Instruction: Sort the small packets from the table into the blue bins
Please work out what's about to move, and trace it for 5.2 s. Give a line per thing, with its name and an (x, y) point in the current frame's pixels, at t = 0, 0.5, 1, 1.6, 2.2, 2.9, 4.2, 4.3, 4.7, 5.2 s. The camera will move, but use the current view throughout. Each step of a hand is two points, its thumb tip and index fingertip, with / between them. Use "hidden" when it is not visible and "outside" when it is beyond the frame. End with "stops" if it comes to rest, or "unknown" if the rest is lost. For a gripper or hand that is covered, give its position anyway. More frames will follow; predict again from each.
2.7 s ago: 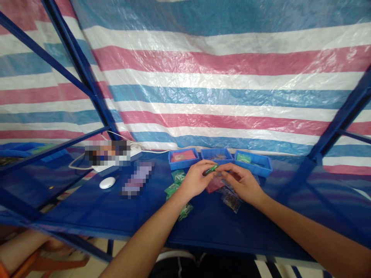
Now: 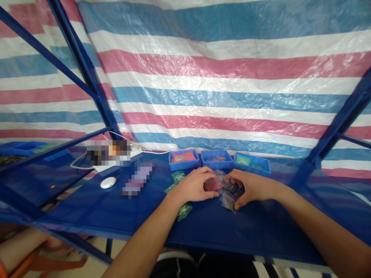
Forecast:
clear packet of brown parts: (229, 184) (224, 186) (220, 185) (220, 177) stops
clear packet of brown parts: (228, 200) (211, 191) (207, 191) (208, 197) stops
left hand: (219, 197)/(221, 181) (205, 180)/(218, 174) (207, 180)/(218, 175) (215, 178)/(221, 176) (216, 179)/(221, 174) (219, 177)/(220, 169) (222, 185)/(221, 171) stops
right hand: (238, 210)/(227, 185) (220, 198)/(217, 194) (217, 197)/(218, 193) (218, 179)/(220, 173) (220, 177)/(221, 172) (219, 178)/(220, 172) (223, 183)/(221, 176) (222, 182)/(221, 176) stops

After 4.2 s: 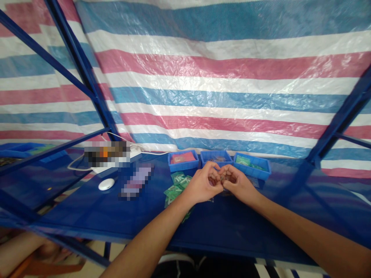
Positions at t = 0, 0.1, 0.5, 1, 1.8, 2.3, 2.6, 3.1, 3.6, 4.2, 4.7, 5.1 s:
left hand: (222, 186)/(222, 171) (222, 185)/(222, 171) (222, 185)/(223, 171) (223, 186)/(224, 171) (222, 183)/(221, 170) (222, 181)/(221, 171) (221, 180)/(222, 172) (223, 182)/(223, 172) (223, 182)/(224, 172) (224, 183)/(225, 172) (219, 178)/(221, 167) (220, 179)/(222, 168)
right hand: (223, 184)/(221, 176) (222, 183)/(221, 177) (222, 182)/(223, 178) (222, 183)/(224, 179) (222, 178)/(222, 175) (222, 177)/(221, 175) (222, 177)/(223, 175) (222, 177)/(222, 175) (221, 178)/(222, 176) (222, 179)/(224, 177) (224, 174)/(225, 172) (224, 175)/(224, 172)

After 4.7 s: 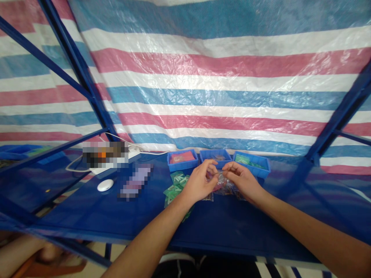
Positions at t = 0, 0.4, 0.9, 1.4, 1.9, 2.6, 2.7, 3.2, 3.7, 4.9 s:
clear packet of brown parts: (221, 178) (221, 178) (221, 177) (221, 178) (222, 177) (220, 177) (220, 177) (218, 173) (216, 174) (219, 160)
left hand: (218, 177)/(220, 166) (219, 178)/(222, 167) (219, 179)/(222, 167) (219, 178)/(221, 167) (220, 179)/(221, 168) (216, 177)/(220, 173) (216, 176)/(220, 174) (213, 173)/(219, 170) (222, 176)/(222, 170) (214, 170)/(209, 156)
right hand: (223, 173)/(224, 171) (223, 174)/(223, 171) (223, 173)/(223, 171) (223, 174)/(223, 169) (221, 176)/(223, 173) (222, 176)/(222, 174) (222, 176)/(222, 174) (224, 174)/(220, 171) (223, 176)/(217, 170) (225, 167)/(223, 158)

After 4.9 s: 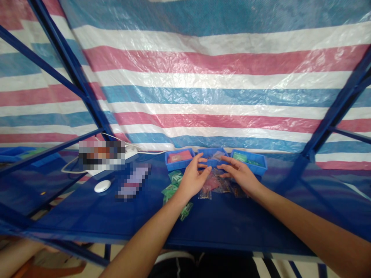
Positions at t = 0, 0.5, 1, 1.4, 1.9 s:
left hand: (211, 168)/(206, 155) (213, 171)/(210, 159) (211, 171)/(210, 159) (212, 171)/(211, 160) (216, 173)/(219, 171)
right hand: (222, 165)/(220, 157) (221, 165)/(220, 153) (218, 185)/(212, 180) (224, 180)/(217, 179) (221, 174)/(218, 167)

